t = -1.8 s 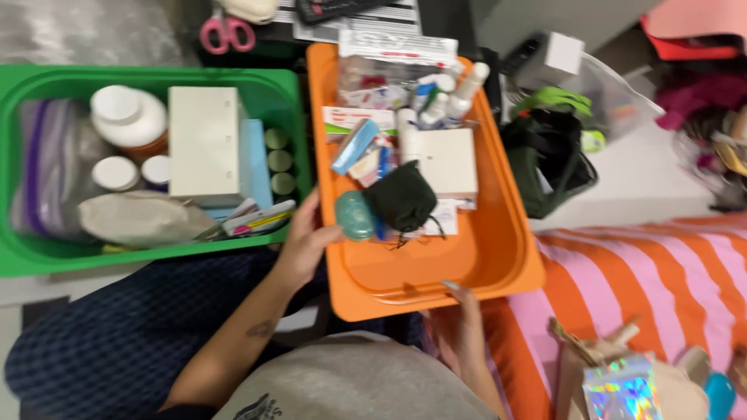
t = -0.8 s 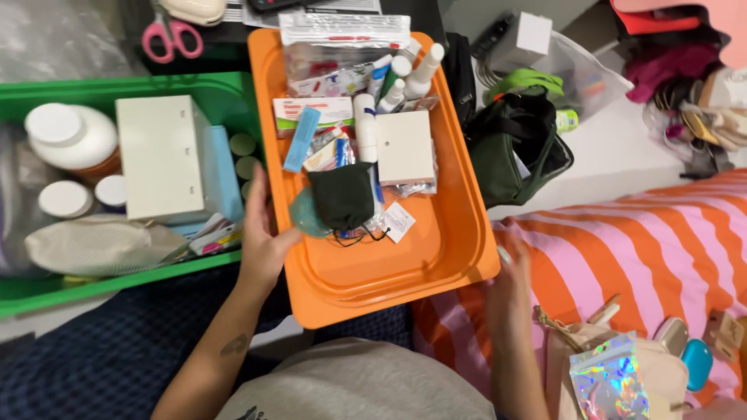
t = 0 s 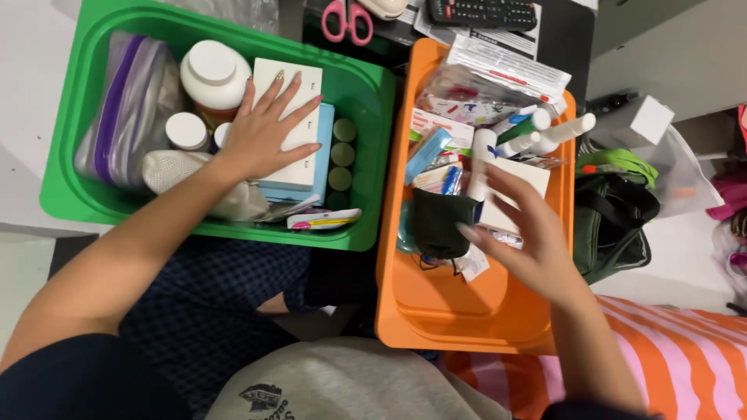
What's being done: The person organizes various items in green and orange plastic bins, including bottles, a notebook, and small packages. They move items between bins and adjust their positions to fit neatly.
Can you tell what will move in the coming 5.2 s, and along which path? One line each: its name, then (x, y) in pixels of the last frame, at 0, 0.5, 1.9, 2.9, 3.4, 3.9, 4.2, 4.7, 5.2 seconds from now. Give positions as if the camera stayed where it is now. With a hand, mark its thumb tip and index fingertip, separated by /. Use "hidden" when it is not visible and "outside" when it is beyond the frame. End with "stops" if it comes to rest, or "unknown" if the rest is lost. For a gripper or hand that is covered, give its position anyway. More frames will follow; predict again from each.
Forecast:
dark green drawstring pouch: (441, 224) (441, 224) (441, 224) (441, 224) (416, 247) (439, 263) (433, 301) (453, 314) (453, 314)
blue-zip bag of silver blister packs: hidden hidden hidden hidden (462, 211) (462, 211) (462, 211) (453, 258) (516, 308)
cream mini drawer box: (286, 126) (275, 124) (271, 119) (300, 143) stops
cream mesh pouch: (201, 184) (201, 184) (197, 195) (211, 211) stops
left hand: (315, 152)/(320, 103) (248, 111)/(245, 61) (192, 209)/(209, 177) (246, 189)/(236, 153) (393, 273)/(426, 205) (433, 263)/(445, 224) (427, 318)/(440, 279) (441, 276)/(439, 217) (464, 294)/(472, 271)
right hand: (473, 231)/(491, 170) (306, 144)/(313, 72) (293, 198)/(218, 133) (307, 175)/(289, 105) (433, 282)/(437, 218) (496, 258)/(491, 241) (495, 236)/(466, 212) (458, 235)/(442, 230) (528, 280)/(539, 252)

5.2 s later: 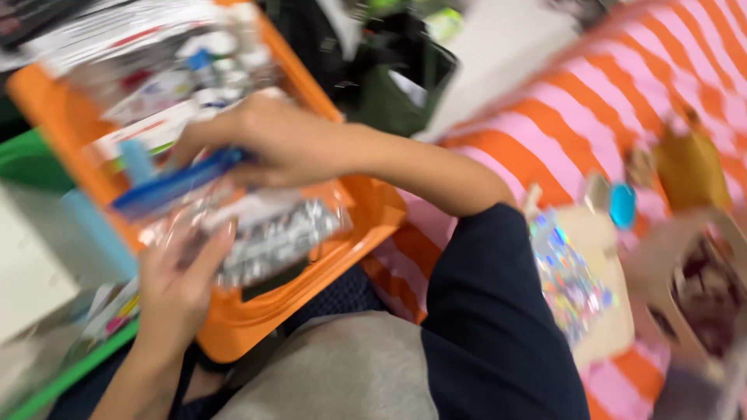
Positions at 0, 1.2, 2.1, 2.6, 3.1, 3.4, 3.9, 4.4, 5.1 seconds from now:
blue-zip bag of silver blister packs: (239, 222) (385, 227) (303, 281) (109, 251) (61, 258) (131, 230) (65, 220) (98, 216) (117, 174)
blue-zip bag of pale blue pill packets: hidden hidden (253, 132) (253, 132) (253, 132) (253, 132) (253, 132) (254, 116) (190, 148)
small white box with QR code: (257, 116) (257, 116) (257, 116) (275, 112) (288, 115) (310, 106) (343, 189) (305, 199) (305, 199)
left hand: (231, 238)/(234, 212) (344, 230)/(352, 230) (281, 277)/(297, 255) (47, 291)/(81, 267) outside/(25, 266) (53, 248)/(38, 210) outside (16, 251)/(26, 224) (90, 201)/(43, 160)
right hand: (229, 190)/(188, 164) (545, 250)/(573, 193) (351, 250)/(360, 188) (288, 166)/(271, 68) (312, 158)/(279, 72) (358, 87)/(300, 88) (361, 174)/(336, 170) (291, 164)/(262, 164) (221, 130)/(214, 114)

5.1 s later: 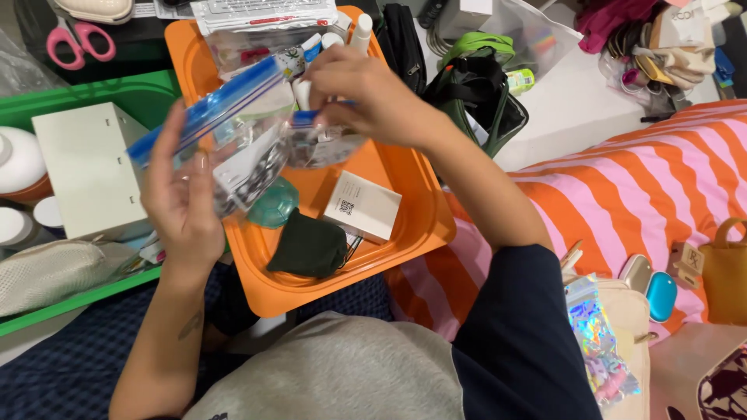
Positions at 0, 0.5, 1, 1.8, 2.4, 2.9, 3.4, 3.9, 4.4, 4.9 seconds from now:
blue-zip bag of silver blister packs: (231, 140) (248, 171) (235, 207) (185, 246) (181, 250) (190, 239) (324, 174) (317, 152) (324, 144) (324, 144)
blue-zip bag of pale blue pill packets: (321, 138) (299, 195) (256, 267) (192, 266) (182, 266) (197, 254) (334, 202) (329, 193) (333, 185) (333, 185)
stack of flat medical packets: (264, 14) (264, 14) (264, 14) outside (236, 34) outside outside (199, 30) outside (42, 88)
left hand: (200, 156)/(179, 112) (280, 187)/(244, 132) (207, 241)/(186, 224) (166, 263)/(172, 239) (160, 266)/(155, 242) (170, 254)/(173, 227) (330, 193)/(326, 174) (311, 162)/(301, 125) (238, 160)/(209, 125) (213, 120)/(211, 104)
right hand: (319, 127)/(321, 112) (252, 137)/(246, 129) (313, 279)/(276, 231) (270, 42)/outside (298, 38)/(277, 28) outside outside (274, 55)/(256, 11) outside (251, 58)/outside

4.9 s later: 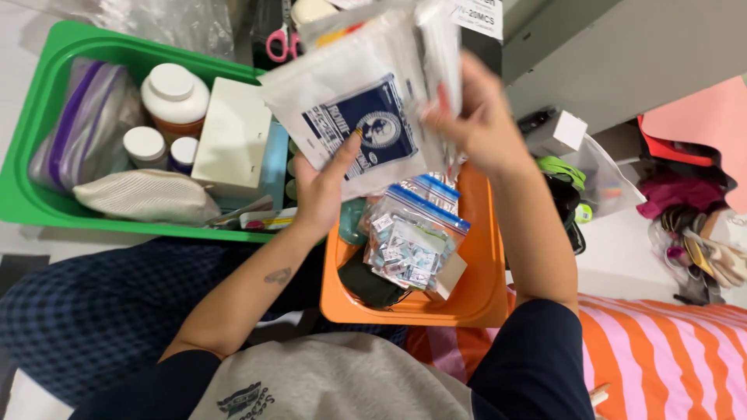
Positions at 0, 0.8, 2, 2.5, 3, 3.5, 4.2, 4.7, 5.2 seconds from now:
blue-zip bag of pale blue pill packets: (411, 239) (411, 239) (411, 239) (411, 239) (411, 239) (411, 239) (411, 239) (411, 239) (397, 249)
stack of flat medical packets: (362, 105) (104, 90) (158, 62) (183, 73) (167, 54) (269, 117) (272, 115) (253, 119) (260, 120)
cream mini drawer box: (233, 135) (233, 135) (249, 139) (237, 132) (252, 135) (210, 139) stops
left hand: (354, 143)/(352, 130) (178, 158)/(136, 110) (190, 139)/(176, 88) (204, 145)/(191, 101) (189, 141)/(167, 76) (275, 172)/(276, 117) (272, 160)/(276, 127) (263, 159)/(257, 126) (280, 174)/(283, 141)
right hand: (413, 113)/(424, 56) (177, 100)/(152, 103) (275, 167)/(268, 78) (261, 162)/(259, 78) (268, 125)/(261, 54) (306, 174)/(296, 160) (393, 182)/(375, 146) (422, 246)/(407, 203) (408, 257)/(401, 188)

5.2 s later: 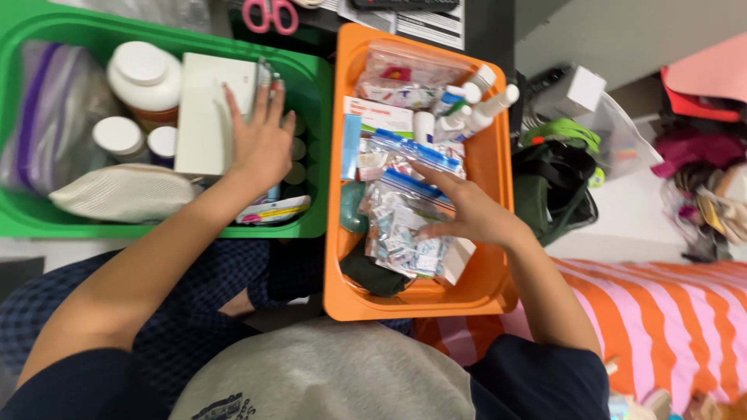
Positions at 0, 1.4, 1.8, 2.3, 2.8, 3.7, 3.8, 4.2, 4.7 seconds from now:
blue-zip bag of silver blister packs: (406, 162) (429, 218) (422, 266) (331, 116) (291, 118) (288, 133) (289, 135) (271, 143) (264, 131)
blue-zip bag of pale blue pill packets: (409, 228) (429, 233) (422, 252) (320, 102) (278, 117) (293, 138) (294, 139) (275, 148) (267, 136)
left hand: (286, 150)/(288, 114) (417, 226)/(406, 203) (404, 274)/(444, 260) (334, 160)/(299, 77) (267, 171)/(258, 112) (290, 183)/(278, 93) (292, 186)/(293, 102) (283, 133)/(278, 104) (291, 128)/(288, 97)
right hand: (421, 236)/(414, 165) (443, 219)/(443, 161) (459, 264)/(447, 255) (380, 87)/(353, 81) (296, 102)/(280, 99) (316, 109)/(277, 94) (318, 109)/(280, 80) (345, 106)/(348, 92) (408, 298)/(350, 254)

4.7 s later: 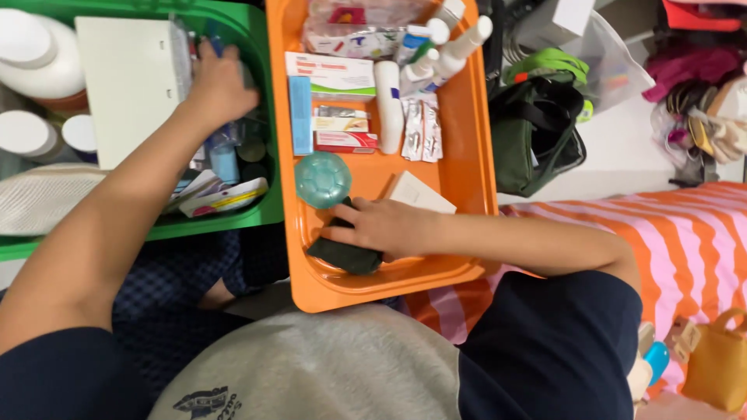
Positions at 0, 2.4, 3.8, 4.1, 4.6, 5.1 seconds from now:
orange plastic bin: (383, 142) (284, 214) (501, 27) outside outside outside
dark green drawstring pouch: (348, 245) outside stops
blue-zip bag of silver blister packs: (217, 99) hidden hidden (252, 91) stops
blue-zip bag of pale blue pill packets: (222, 105) hidden hidden (263, 93) stops
right hand: (392, 268)/(325, 230) (383, 274)/(381, 185) (575, 116)/(569, 105) (588, 50)/(579, 39) (609, 14)/(610, 1) (136, 216)/(138, 127)

